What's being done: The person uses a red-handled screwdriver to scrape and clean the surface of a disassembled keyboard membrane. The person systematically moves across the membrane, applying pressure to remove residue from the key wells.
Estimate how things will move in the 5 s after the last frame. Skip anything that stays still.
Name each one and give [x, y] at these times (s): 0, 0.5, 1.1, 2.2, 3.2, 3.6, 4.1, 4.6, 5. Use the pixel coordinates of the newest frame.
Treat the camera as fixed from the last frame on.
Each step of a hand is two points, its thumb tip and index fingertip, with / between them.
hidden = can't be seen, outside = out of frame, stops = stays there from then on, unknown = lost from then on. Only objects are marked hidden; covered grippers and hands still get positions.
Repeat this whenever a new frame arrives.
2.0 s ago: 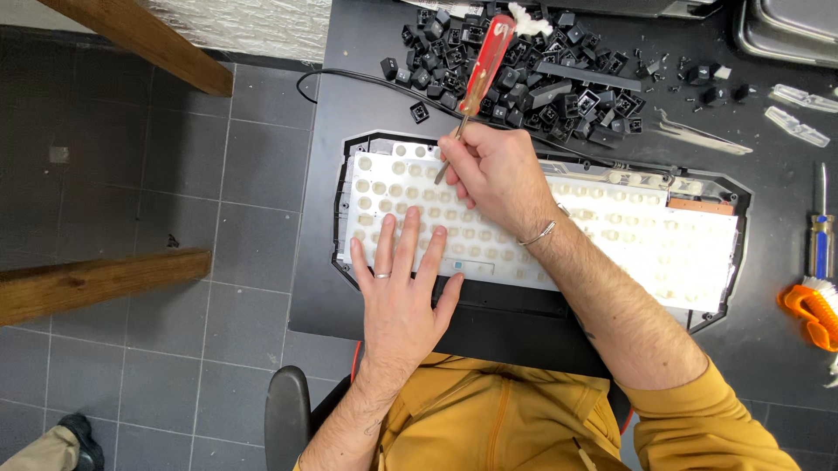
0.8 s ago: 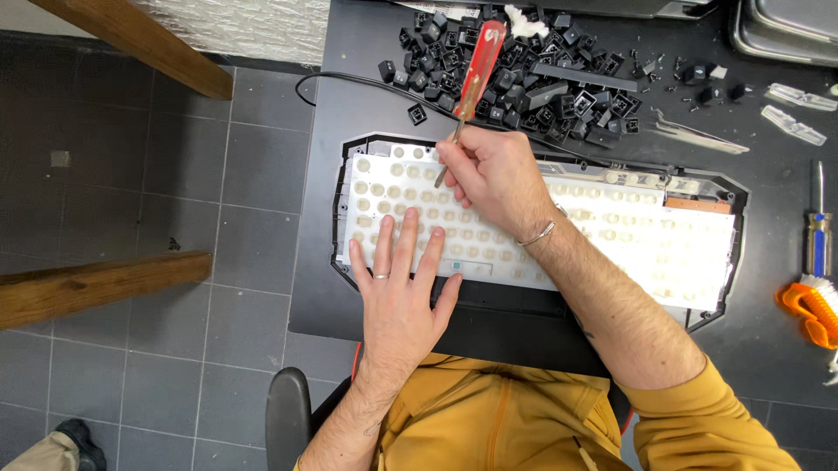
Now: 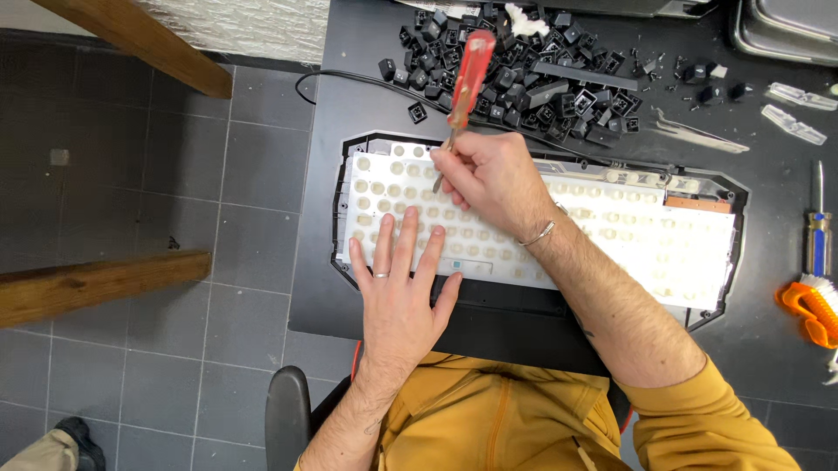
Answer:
red-handled flathead screwdriver: [462, 107] [468, 103] [512, 220] [498, 250] [484, 264] [501, 246] [492, 261] [485, 262] [508, 256]
right hand: [437, 152]/[448, 183] [438, 146]/[449, 182] [452, 201]/[448, 210] [459, 217]/[460, 219] [452, 219]/[456, 225] [452, 214]/[459, 219] [450, 217]/[459, 223] [446, 216]/[454, 221] [456, 221]/[456, 223]

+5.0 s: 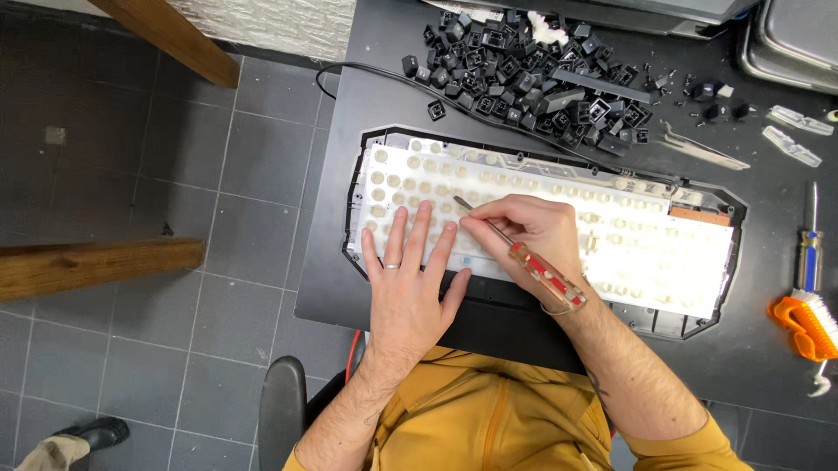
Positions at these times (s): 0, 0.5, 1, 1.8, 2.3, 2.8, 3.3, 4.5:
red-handled flathead screwdriver: [520, 253] [530, 249] [515, 268] [498, 258] [490, 253] [485, 255] [512, 218] [502, 252]
right hand: [471, 216]/[470, 218] [510, 241]/[520, 232] [518, 298]/[513, 247] [496, 264]/[488, 254] [492, 261]/[484, 251] [500, 278]/[484, 265] [506, 228]/[496, 215] [510, 260]/[492, 242]

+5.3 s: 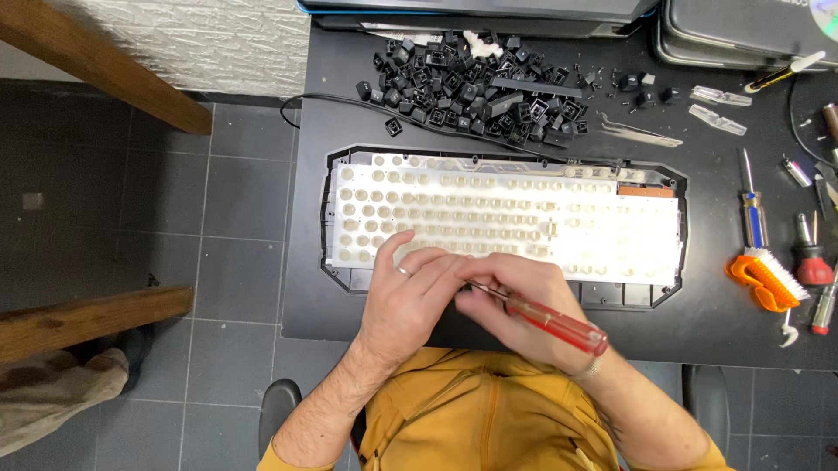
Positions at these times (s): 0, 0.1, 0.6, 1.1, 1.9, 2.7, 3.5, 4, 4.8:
red-handled flathead screwdriver: [530, 311] [527, 291] [478, 194] [476, 148] [455, 154] [460, 155] [457, 150] [456, 153] [454, 163]
left hand: [455, 270]/[467, 262] [455, 265]/[460, 257] [427, 242]/[390, 195] stops
right hand: [461, 300]/[457, 271] [465, 272]/[459, 272] [429, 184]/[419, 179] [431, 180]/[431, 200] [419, 182]/[431, 210] [419, 178]/[434, 204] [415, 177]/[437, 209] [416, 175]/[432, 202] [415, 183]/[437, 209]

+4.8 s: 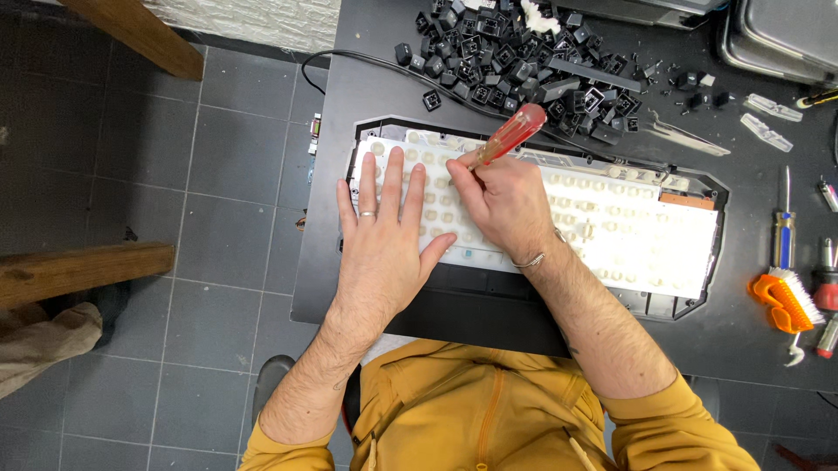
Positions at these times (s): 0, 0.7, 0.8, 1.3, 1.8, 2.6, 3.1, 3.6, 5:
red-handled flathead screwdriver: [496, 145] [491, 159] [497, 166] [498, 171] [518, 141] [493, 147] [490, 150] [493, 146] [509, 135]
right hand: [452, 162]/[470, 193] [452, 170]/[453, 182] [451, 173]/[452, 185] [454, 178]/[453, 189] [455, 157]/[470, 188] [453, 162]/[455, 180] [453, 165]/[452, 175] [451, 168]/[456, 184] [456, 148]/[467, 178]

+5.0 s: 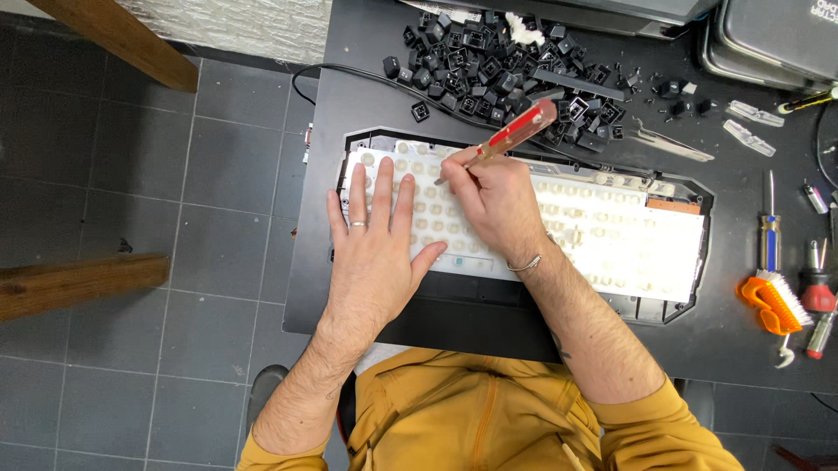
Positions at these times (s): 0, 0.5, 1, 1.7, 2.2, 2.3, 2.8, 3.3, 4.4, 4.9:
red-handled flathead screwdriver: [495, 145] [484, 159] [482, 150] [471, 175] [478, 184] [476, 181] [482, 179] [480, 180] [484, 165] [485, 164]
right hand: [443, 158]/[455, 187] [442, 172]/[453, 199] [441, 173]/[457, 202] [440, 182]/[443, 192] [437, 184]/[446, 201] [439, 186]/[443, 199] [442, 181]/[442, 191] [441, 183]/[441, 192] [438, 175]/[456, 204] [438, 176]/[446, 198]

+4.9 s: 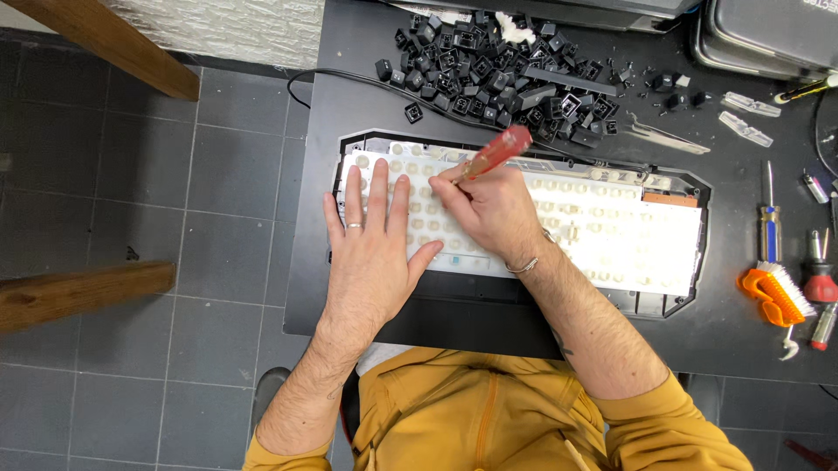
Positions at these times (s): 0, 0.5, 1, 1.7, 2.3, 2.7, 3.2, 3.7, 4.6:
red-handled flathead screwdriver: [481, 162] [478, 159] [472, 156] [485, 156] [482, 133] [482, 139] [473, 152] [473, 166] [476, 165]
right hand: [433, 175]/[443, 197] [434, 177]/[439, 196] [437, 177]/[450, 199] [444, 165]/[446, 180] [446, 154]/[456, 177] [442, 162]/[459, 187] [436, 169]/[456, 196] [439, 174]/[445, 188] [437, 175]/[450, 197]

